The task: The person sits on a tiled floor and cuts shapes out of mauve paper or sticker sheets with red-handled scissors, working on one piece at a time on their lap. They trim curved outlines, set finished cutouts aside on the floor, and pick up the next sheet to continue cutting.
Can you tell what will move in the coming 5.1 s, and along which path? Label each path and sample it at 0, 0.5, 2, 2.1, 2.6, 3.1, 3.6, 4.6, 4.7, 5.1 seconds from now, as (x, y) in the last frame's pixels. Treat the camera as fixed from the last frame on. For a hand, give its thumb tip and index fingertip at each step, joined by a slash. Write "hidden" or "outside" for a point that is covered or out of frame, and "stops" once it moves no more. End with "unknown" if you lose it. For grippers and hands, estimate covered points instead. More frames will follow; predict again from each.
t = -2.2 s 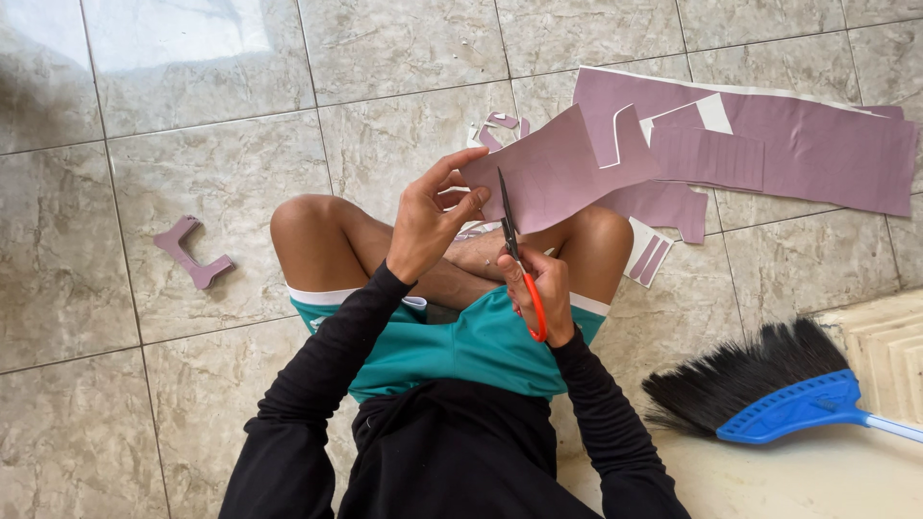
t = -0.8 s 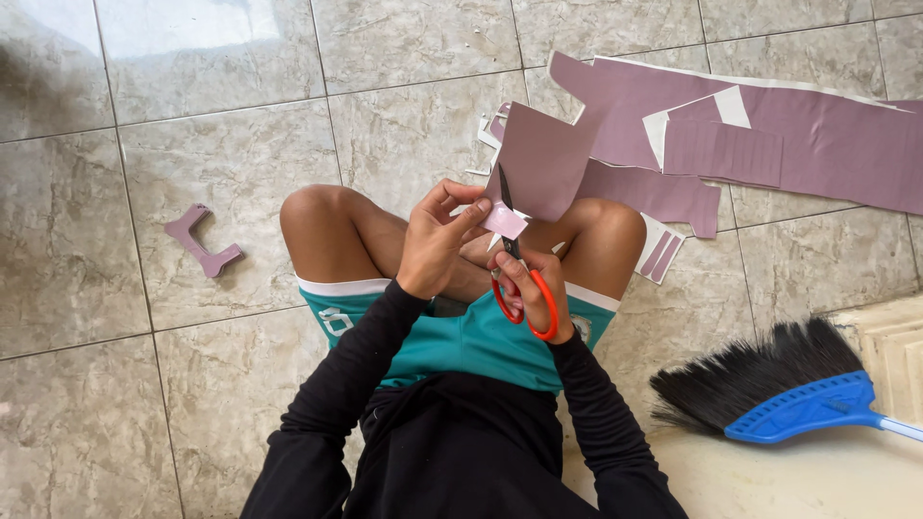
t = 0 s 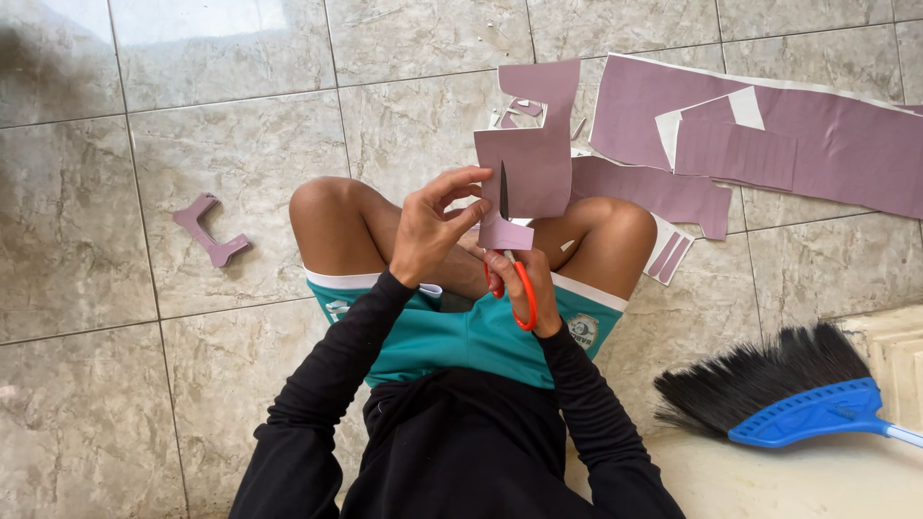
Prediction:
red-handled scissors: (509, 257) (508, 260) (470, 258) (467, 259) (459, 266) (441, 266) (458, 254) (475, 261) (476, 261) (498, 238)
long narrow mauve strip: (551, 167) (546, 165) (542, 181) (539, 181) (539, 179) (534, 189) (552, 188) (533, 184) stops
mauve U-shaped cutout: hidden hidden hidden hidden hidden hidden (401, 265) (384, 256) (385, 254) (448, 269)
left hand: (485, 208)/(487, 172) (488, 215)/(487, 177) (442, 219)/(438, 203) (440, 222)/(435, 199) (441, 227)/(439, 199) (393, 210)/(399, 193) (389, 224)/(411, 205) (415, 220)/(401, 204) (414, 220)/(403, 202) (446, 233)/(446, 213)
right hand: (492, 252)/(487, 268) (495, 258)/(487, 269) (464, 262)/(453, 276) (459, 262)/(448, 276) (456, 267)/(441, 285) (438, 269)/(430, 281) (448, 254)/(444, 270) (458, 268)/(463, 274) (466, 265)/(467, 282) (495, 233)/(475, 254)

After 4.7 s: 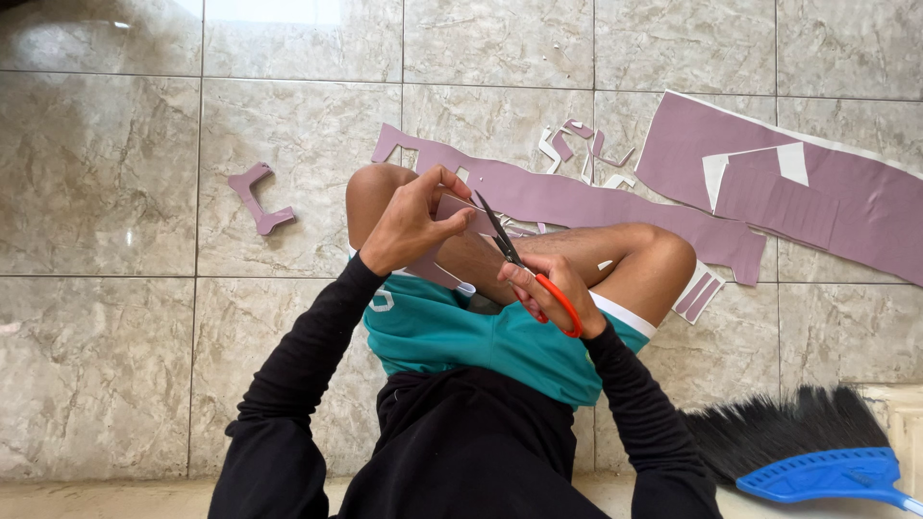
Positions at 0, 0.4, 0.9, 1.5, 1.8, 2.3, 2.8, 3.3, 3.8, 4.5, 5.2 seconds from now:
red-handled scissors: (519, 264) (542, 246) (629, 271) (686, 312) (700, 324) (649, 303) (589, 262) (556, 275) (534, 254) (540, 247) (548, 243)
mauve U-shaped cutout: (434, 244) (491, 268) (525, 263) (601, 272) (613, 276) (549, 260) (510, 233) (445, 182) (453, 167) (468, 169) (485, 211)
left hand: (467, 214)/(459, 197) (496, 232)/(497, 213) (562, 274)/(567, 249) (638, 290)/(634, 292) (654, 303)/(643, 295) (586, 279)/(585, 275) (546, 243)/(549, 206) (489, 188)/(479, 146) (500, 181)/(487, 131) (517, 187)/(509, 140) (523, 205)/(521, 187)
right hand: (511, 266)/(505, 284) (541, 241)/(516, 258) (592, 271)/(599, 265) (655, 300)/(659, 300) (668, 311)/(673, 308) (619, 295)/(630, 289) (563, 265)/(566, 259) (543, 275)/(542, 265) (522, 256)/(515, 246) (526, 250)/(521, 257) (539, 247)/(517, 245)

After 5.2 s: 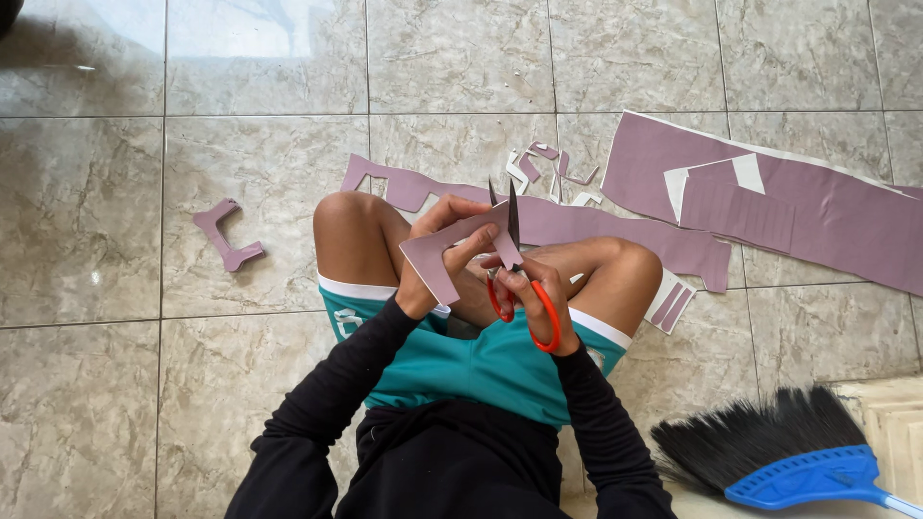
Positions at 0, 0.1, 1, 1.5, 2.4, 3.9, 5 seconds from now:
red-handled scissors: (516, 265) (518, 266) (515, 270) (512, 267) (505, 275) (510, 286) (514, 276)
mauve U-shaped cutout: (451, 238) (452, 238) (443, 214) (437, 197) (489, 191) (489, 243) (493, 276)
left hand: (489, 230)/(486, 213) (491, 231)/(486, 213) (484, 234)/(476, 191) (489, 240)/(478, 207) (478, 230)/(478, 205) (477, 212)/(476, 186) (492, 243)/(480, 199)
right hand: (508, 270)/(487, 269) (506, 269)/(485, 271) (503, 275)/(491, 274) (500, 271)/(487, 261) (492, 279)/(478, 271) (496, 291)/(484, 294) (503, 277)/(488, 270)

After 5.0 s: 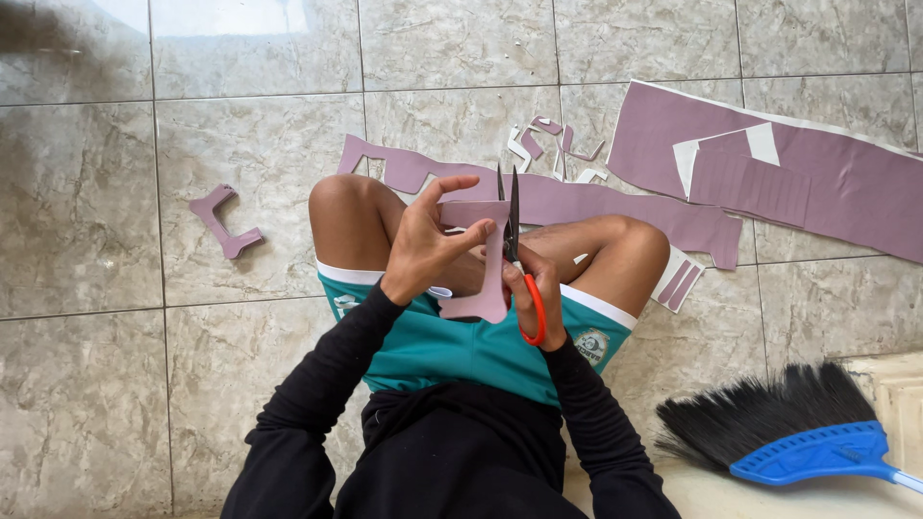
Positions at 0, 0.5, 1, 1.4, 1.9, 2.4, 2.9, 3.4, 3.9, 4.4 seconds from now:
red-handled scissors: (515, 258) (512, 261) (503, 245) (503, 253) (505, 260) (506, 260) (503, 255) (488, 252) (325, 277) (298, 264)
mauve U-shaped cutout: (493, 259) (469, 246) (452, 244) (439, 226) (430, 209) (437, 221) (450, 229) (403, 228) (205, 236) (212, 224)
left hand: (492, 226)/(478, 180) (468, 224)/(463, 192) (486, 219)/(484, 177) (477, 213)/(463, 178) (465, 207)/(468, 185) (470, 218)/(472, 200) (478, 218)/(479, 200) (423, 224)/(411, 208) (210, 212)/(212, 226) (232, 208)/(187, 176)
right hand: (503, 260)/(488, 253) (500, 266)/(488, 272) (492, 244)/(476, 235) (494, 249)/(474, 252) (489, 268)/(488, 270) (497, 263)/(481, 274) (495, 257)/(476, 272) (480, 250)/(469, 265) (310, 285)/(326, 298) (284, 272)/(303, 289)

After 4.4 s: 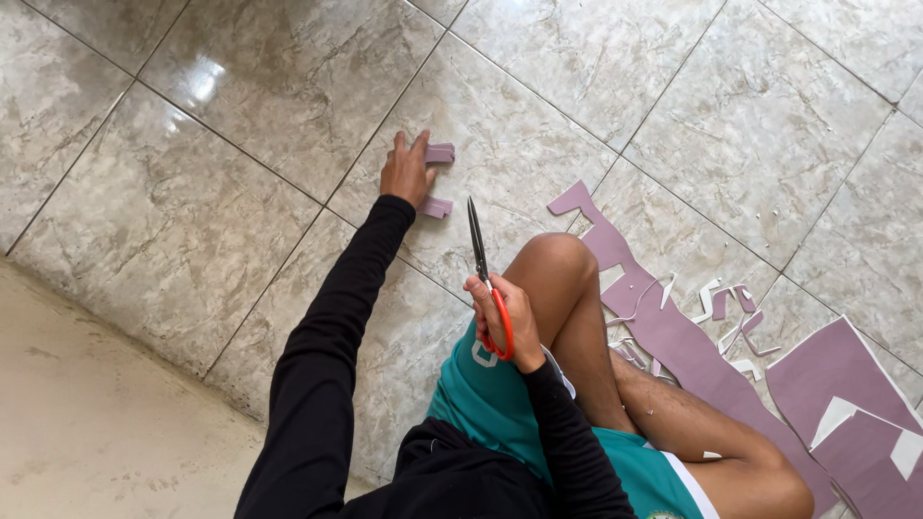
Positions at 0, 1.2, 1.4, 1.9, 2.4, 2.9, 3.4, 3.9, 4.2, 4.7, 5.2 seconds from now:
red-handled scissors: (483, 275) (659, 382) (655, 397) (648, 400) (671, 412) (698, 420) (755, 419) (679, 403) (685, 410) (669, 414) (677, 407)
long narrow mauve strip: (678, 342) (676, 350) (678, 353) (735, 391) (750, 401) (757, 411) stops
mauve U-shaped cutout: hidden hidden hidden hidden hidden (687, 343) (698, 346) (694, 290) (699, 297) (703, 278) (763, 327)
left hand: (441, 166)/(431, 116) (610, 240)/(604, 222) (613, 232)/(602, 214) (672, 332)/(686, 309) (682, 367)/(696, 340) (686, 391)/(701, 362) (675, 372)/(674, 357) (705, 342)/(704, 318) (711, 352)/(711, 328) (686, 299)/(710, 256) (711, 347)/(747, 307)
right hand: (472, 278)/(466, 295) (664, 387)/(631, 375) (653, 395)/(626, 387) (652, 408)/(618, 386) (676, 417)/(633, 403) (690, 416)/(661, 410) (724, 401)/(743, 391) (681, 414)/(646, 386) (687, 417)/(646, 398) (661, 417)/(645, 392) (678, 413)/(651, 377)

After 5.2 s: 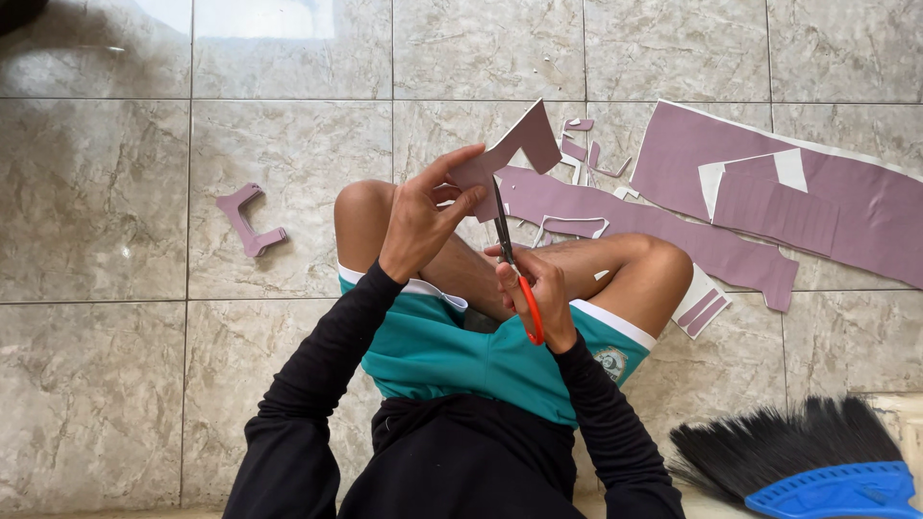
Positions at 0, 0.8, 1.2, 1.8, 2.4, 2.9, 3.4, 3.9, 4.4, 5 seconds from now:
mauve U-shaped cutout: (502, 153) (501, 166) (531, 185) (512, 174) (505, 194) (510, 196) (512, 221) (504, 245) (511, 246) (555, 226)
left hand: (482, 195)/(480, 147) (475, 185)/(482, 165) (491, 212)/(499, 194) (496, 218)/(495, 208) (492, 211)/(499, 173) (500, 219)/(502, 179) (502, 225)/(503, 193) (490, 204)/(491, 186) (492, 215)/(495, 185) (499, 218)/(493, 190)
right hand: (500, 263)/(488, 251) (493, 272)/(489, 271) (507, 267)/(487, 264) (512, 261)/(491, 268) (505, 266)/(484, 255) (506, 264)/(491, 269) (510, 262)/(493, 257) (505, 277)/(491, 271) (514, 271)/(491, 277) (514, 260)/(491, 267)

